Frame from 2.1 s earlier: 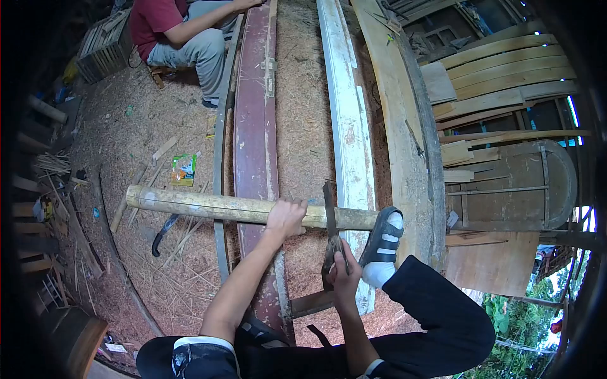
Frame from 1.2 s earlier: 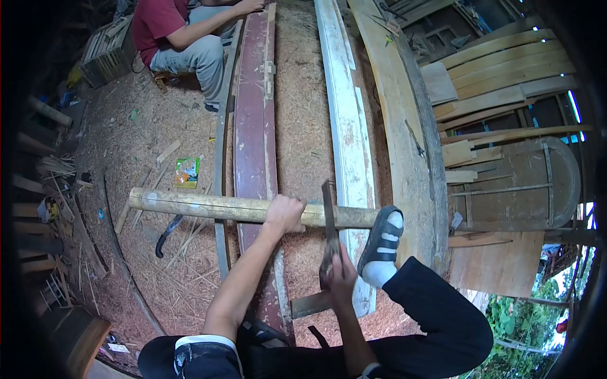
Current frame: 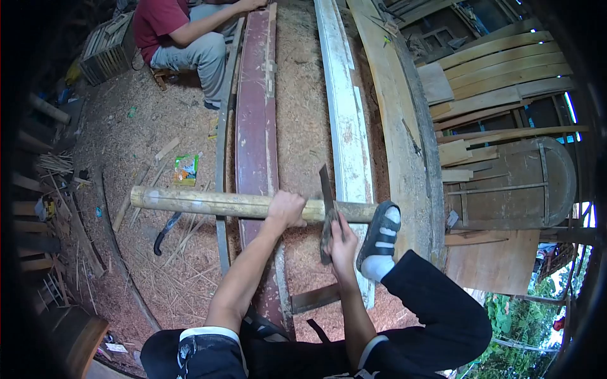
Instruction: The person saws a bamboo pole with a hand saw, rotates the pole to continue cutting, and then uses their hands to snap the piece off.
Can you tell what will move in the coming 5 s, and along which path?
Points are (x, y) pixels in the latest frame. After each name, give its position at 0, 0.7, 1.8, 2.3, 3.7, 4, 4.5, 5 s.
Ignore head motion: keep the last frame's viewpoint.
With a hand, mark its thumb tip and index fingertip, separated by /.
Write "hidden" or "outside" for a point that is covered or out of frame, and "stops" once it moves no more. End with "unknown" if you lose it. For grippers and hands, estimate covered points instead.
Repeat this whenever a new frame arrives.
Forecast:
hand saw with dark handle: (329, 212) (336, 229) (334, 228) (334, 246) (333, 237) (332, 238) (332, 234) (332, 232)
left hand: (303, 222)/(299, 202) (304, 221)/(300, 199) (301, 222)/(299, 198) (297, 229)/(295, 206) (300, 226)/(300, 205) (298, 231)/(302, 202) (287, 217)/(298, 199) (289, 221)/(295, 200)
right hand: (336, 224)/(336, 213) (344, 247)/(343, 234) (343, 240)/(343, 229) (343, 261)/(344, 247) (339, 254)/(341, 242) (335, 253)/(337, 242) (339, 249)/(342, 238) (340, 242)/(342, 231)

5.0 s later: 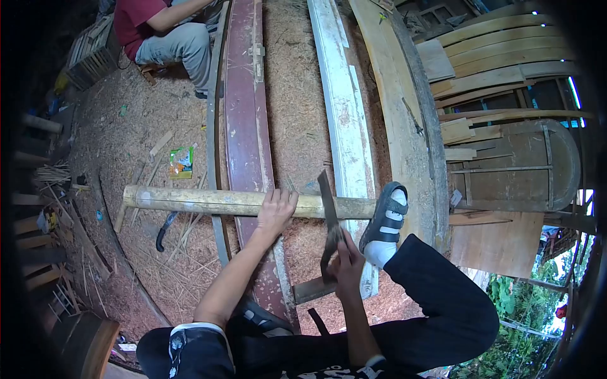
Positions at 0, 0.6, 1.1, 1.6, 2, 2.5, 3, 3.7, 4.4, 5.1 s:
hand saw with dark handle: (331, 224) (328, 208) (326, 207) (329, 218) (332, 228) (331, 215) (328, 201) (332, 214) (335, 222) (328, 202)
right hand: (339, 234)/(341, 222) (333, 221)/(335, 209) (329, 223)/(332, 211) (334, 236)/(339, 222) (342, 249)/(343, 235) (341, 231)/(341, 218) (338, 217)/(339, 205) (340, 231)/(340, 219) (345, 239)/(342, 227) (336, 215)/(334, 207)

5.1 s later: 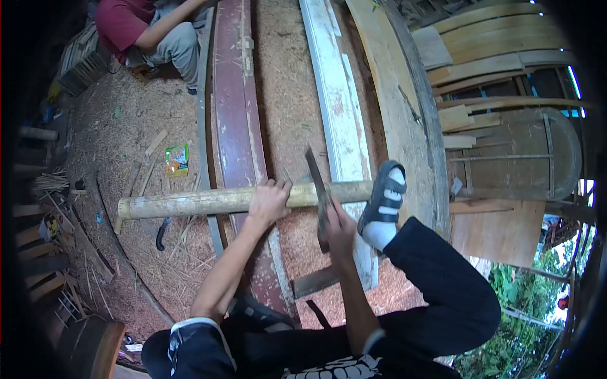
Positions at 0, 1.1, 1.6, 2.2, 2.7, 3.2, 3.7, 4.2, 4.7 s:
thick bamboo pole: (249, 200) (250, 197) (250, 202) (249, 199) (248, 204) (252, 206) (273, 205) (273, 213) (273, 193)
hand saw with dark handle: (322, 196) (329, 217) (320, 199) (346, 210) (326, 227) (343, 219) (366, 200) (353, 201) (349, 196)
left hand: (287, 211)/(285, 189) (288, 206)/(283, 183) (289, 210)/(283, 187) (289, 209)/(285, 186) (292, 208)/(283, 186) (291, 209)/(287, 184) (295, 212)/(285, 187) (300, 219)/(293, 193) (291, 192)/(300, 173)
right hand: (331, 209)/(329, 200) (340, 230)/(338, 218) (330, 210)/(331, 200) (367, 221)/(360, 214) (334, 241)/(337, 227) (358, 230)/(353, 218) (373, 217)/(370, 204) (358, 221)/(357, 207) (353, 223)/(354, 207)

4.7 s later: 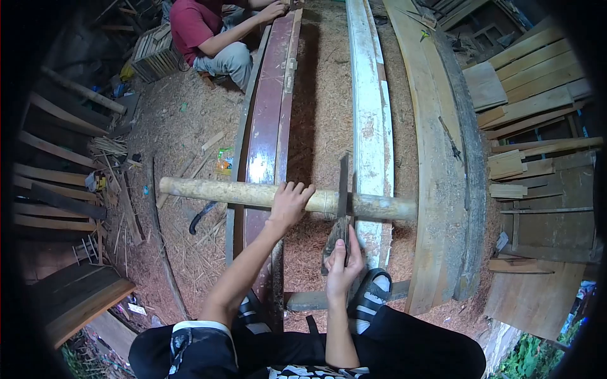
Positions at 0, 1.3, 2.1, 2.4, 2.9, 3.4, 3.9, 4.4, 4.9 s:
thick bamboo pole: (283, 198) (280, 195) (277, 203) (273, 211) (274, 217) (277, 218) (275, 218) (273, 216) (281, 223)
hand saw with dark handle: (342, 210) (346, 209) (335, 216) (339, 211) (365, 155) (370, 158) (368, 157) (366, 162) (366, 162)
left hand: (301, 202)/(311, 185) (301, 195)/(309, 183) (306, 217)/(310, 191) (299, 225)/(304, 196) (298, 232)/(301, 208) (298, 230)/(301, 206) (300, 230)/(301, 207) (300, 232)/(302, 205) (285, 237)/(284, 208)
right hand: (339, 238)/(348, 224) (341, 242)/(351, 225) (332, 243)/(341, 227) (338, 236)/(348, 222) (363, 176)/(370, 160) (364, 186)/(370, 166) (365, 187)/(375, 168) (321, 234)/(324, 201) (325, 236)/(327, 207)

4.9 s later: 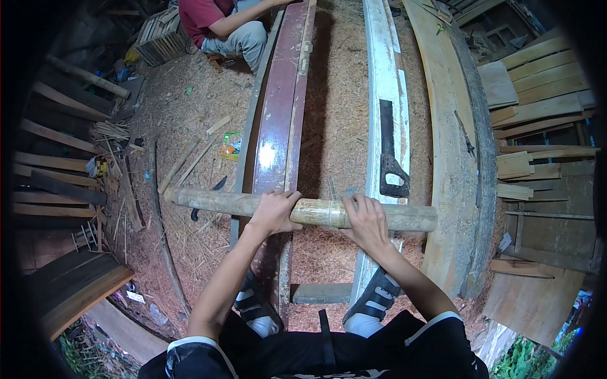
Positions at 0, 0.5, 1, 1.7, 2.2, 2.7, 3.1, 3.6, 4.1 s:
thick bamboo pole: (294, 210) (290, 200) (288, 183) (296, 189) (290, 188) (293, 191) (290, 194) (291, 207) (292, 203)
left hand: (297, 226)/(298, 195) (302, 215)/(305, 181) (297, 191)/(306, 161) (300, 192)/(308, 165) (294, 180)/(300, 168) (290, 179)/(298, 174) (299, 205)/(309, 177) (309, 215)/(319, 194) (309, 217)/(316, 189)
right hand: (340, 226)/(345, 195) (341, 222)/(359, 189) (351, 206)/(376, 174) (364, 206)/(370, 177) (368, 205)/(365, 188) (365, 217)/(371, 202) (340, 222)/(356, 191) (375, 187)/(390, 173) (382, 165)/(384, 165)

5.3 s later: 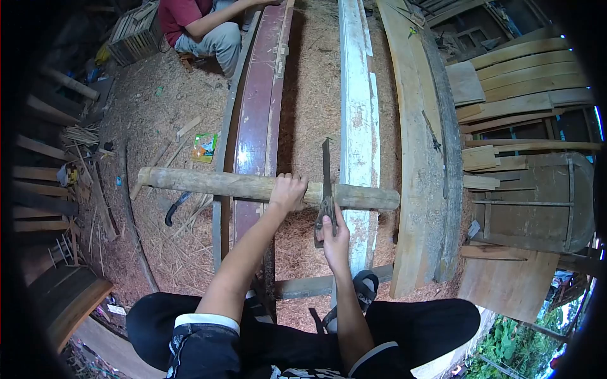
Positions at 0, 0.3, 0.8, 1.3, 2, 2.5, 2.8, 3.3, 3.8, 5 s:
hand saw with dark handle: (327, 192) (328, 200) (325, 198) (326, 215) (327, 206) (327, 220) (329, 223) (326, 207) (327, 199) (327, 219)
right hand: (326, 215)/(333, 200) (326, 224)/(332, 211) (324, 224)/(333, 209) (327, 243)/(332, 231) (331, 224)/(331, 212) (332, 241)/(335, 228) (334, 245)/(334, 233) (329, 220)/(333, 207) (328, 220)/(333, 207) (330, 241)/(337, 225)

